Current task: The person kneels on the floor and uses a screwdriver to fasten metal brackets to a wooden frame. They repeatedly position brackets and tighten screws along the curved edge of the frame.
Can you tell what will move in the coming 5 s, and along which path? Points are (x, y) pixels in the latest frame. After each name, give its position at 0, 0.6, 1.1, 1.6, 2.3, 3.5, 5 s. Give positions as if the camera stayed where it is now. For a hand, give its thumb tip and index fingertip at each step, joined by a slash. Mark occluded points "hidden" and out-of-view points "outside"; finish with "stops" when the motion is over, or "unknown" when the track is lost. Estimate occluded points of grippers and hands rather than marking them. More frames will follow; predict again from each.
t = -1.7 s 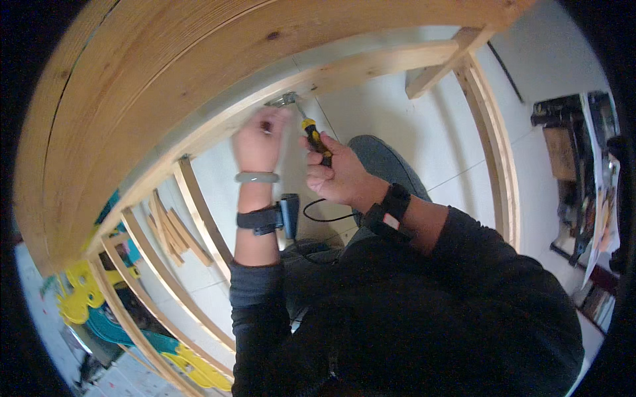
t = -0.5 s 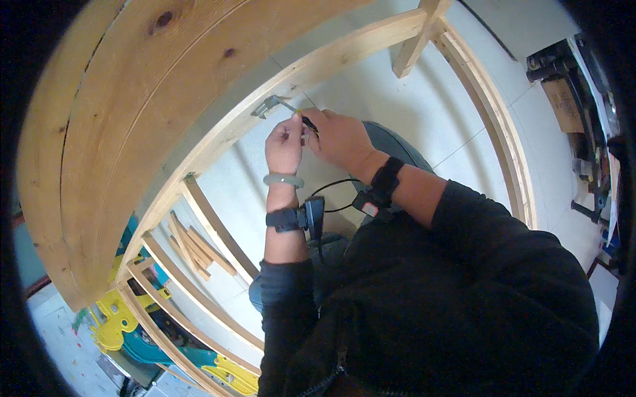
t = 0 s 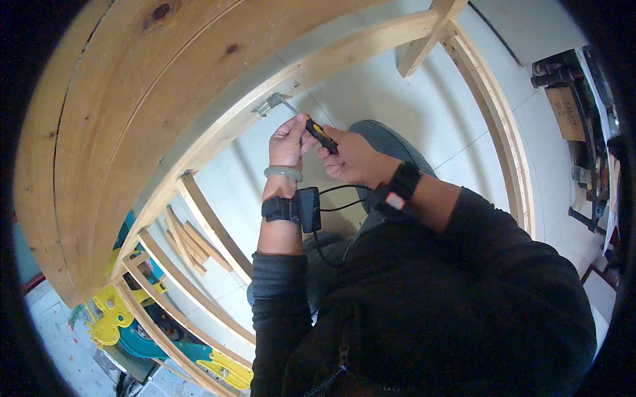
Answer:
small metal bracket: (269, 104) (269, 104) (269, 104) (269, 104) (269, 104) (287, 98) (267, 100)
left hand: (301, 114)/(307, 118) (304, 117)/(311, 106) (310, 120)/(310, 102) (311, 127)/(307, 109) (307, 125)/(303, 110) (288, 117)/(279, 104) (277, 109)/(263, 113)
right hand: (324, 125)/(314, 140) (333, 126)/(322, 141) (332, 126)/(329, 138) (333, 136)/(330, 146) (331, 130)/(325, 144) (325, 127)/(322, 146) (314, 124)/(298, 139)

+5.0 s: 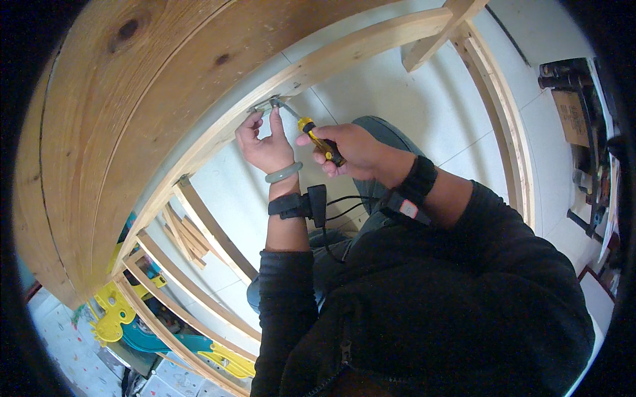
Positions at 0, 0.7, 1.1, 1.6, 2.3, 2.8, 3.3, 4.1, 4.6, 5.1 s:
yellow and black screwdriver: (312, 132) (312, 132) (313, 129) (314, 127) (307, 121) (312, 133) (323, 123) (330, 128) (384, 135) (346, 149)
small metal bracket: (266, 104) (267, 105) (266, 104) (268, 104) (278, 108) (278, 108) (278, 108) (287, 118) (322, 176) hidden
left hand: (276, 111)/(261, 116) (277, 111)/(262, 115) (277, 112)/(261, 116) (277, 112)/(261, 116) (305, 115)/(312, 116) (309, 127)/(310, 113) (317, 126)/(309, 108) (277, 118)/(278, 118) (320, 170)/(319, 173) (346, 203)/(339, 201)
right hand: (316, 130)/(300, 145) (317, 131)/(301, 144) (321, 126)/(299, 137) (320, 123)/(303, 134) (308, 137)/(312, 114) (316, 150)/(321, 151) (335, 132)/(339, 133) (346, 134)/(347, 126) (398, 131)/(396, 140) (359, 145)/(362, 149)

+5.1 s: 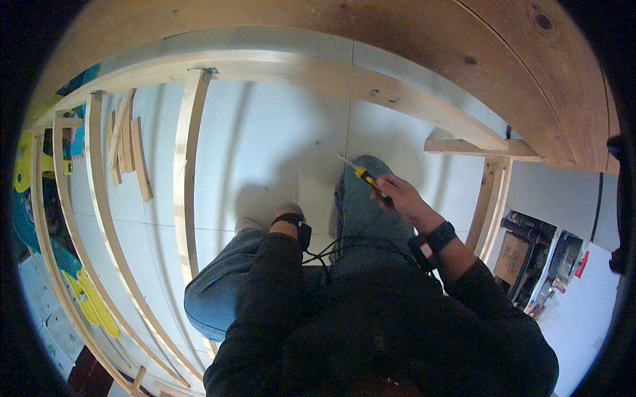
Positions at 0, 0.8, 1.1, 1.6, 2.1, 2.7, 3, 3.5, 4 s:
yellow and black screwdriver: (365, 176) (232, 117) (223, 124) (223, 121) (224, 122) (219, 121) stops
left hand: (303, 216)/(295, 211) (240, 153)/(223, 146) (235, 169)/(214, 147) (234, 163)/(216, 143) (233, 163)/(218, 145) (224, 162)/(210, 154) (219, 155)/(226, 156) (205, 153)/(218, 150) (212, 149)/(227, 153)
right hand: (380, 181)/(375, 185) (234, 114)/(224, 132) (222, 123)/(215, 138) (222, 123)/(217, 134) (222, 124)/(217, 133) (205, 134)/(225, 133) (203, 130)/(224, 127) (220, 122)/(205, 133) (209, 132)/(210, 137)

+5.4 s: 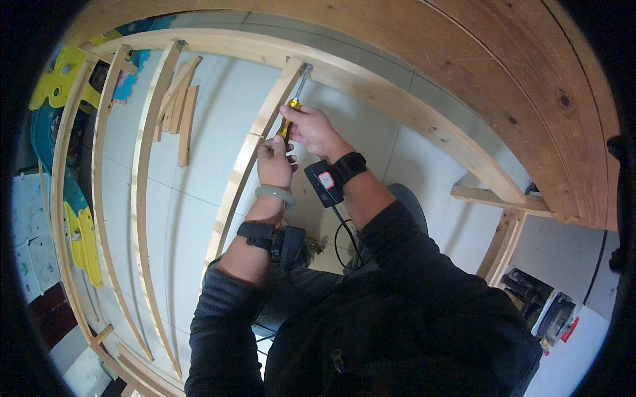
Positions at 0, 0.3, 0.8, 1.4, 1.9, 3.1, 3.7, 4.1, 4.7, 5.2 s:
left hand: (272, 132)/(284, 141) (267, 131)/(286, 147) (280, 128)/(284, 137) (281, 125)/(288, 134) (280, 127)/(295, 142) (283, 141)/(272, 137) (263, 135)/(287, 149) (272, 137)/(286, 144) (275, 132)/(285, 139) (274, 139)/(281, 144)
right hand: (283, 106)/(282, 114) (293, 114)/(287, 114) (290, 104)/(284, 111) (295, 106)/(286, 105) (292, 98)/(290, 106) (286, 96)/(286, 101) (288, 104)/(286, 107) (284, 109)/(287, 116) stops

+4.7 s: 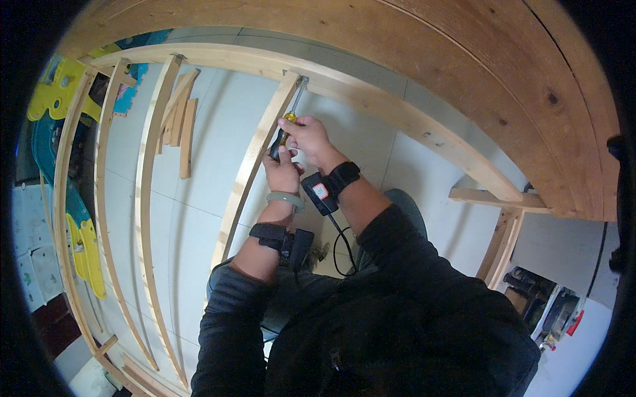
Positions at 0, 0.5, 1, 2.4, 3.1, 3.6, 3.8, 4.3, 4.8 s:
yellow and black screwdriver: (288, 122) (288, 123) (290, 125) (309, 149) (287, 156) (297, 120) stops
left hand: (274, 143)/(284, 150) (274, 150)/(281, 155) (271, 149)/(287, 156) (297, 155)/(303, 181) (290, 162)/(273, 152) (306, 145)/(282, 141) (306, 144)/(283, 140) (304, 144)/(282, 138) (300, 141)/(280, 137)
right hand: (280, 121)/(285, 128) (282, 121)/(285, 129) (288, 121)/(284, 124) (321, 122)/(319, 123) (315, 181)/(310, 187) (302, 111)/(290, 112) stops

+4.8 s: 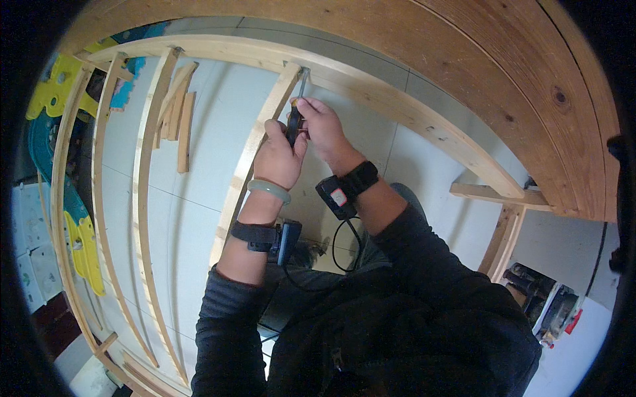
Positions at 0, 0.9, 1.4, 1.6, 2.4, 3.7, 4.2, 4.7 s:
left hand: (301, 134)/(281, 130) (299, 130)/(284, 139) (277, 123)/(290, 141) (290, 132)/(282, 147) (296, 134)/(279, 137) (275, 122)/(279, 138) (266, 119)/(284, 141) (262, 116)/(281, 135)
right hand: (299, 100)/(291, 103) (293, 97)/(295, 104) (293, 108)/(281, 115) (285, 105)/(284, 116) (290, 104)/(282, 112) (280, 100)/(277, 108) (293, 104)/(281, 107) (292, 100)/(285, 104)

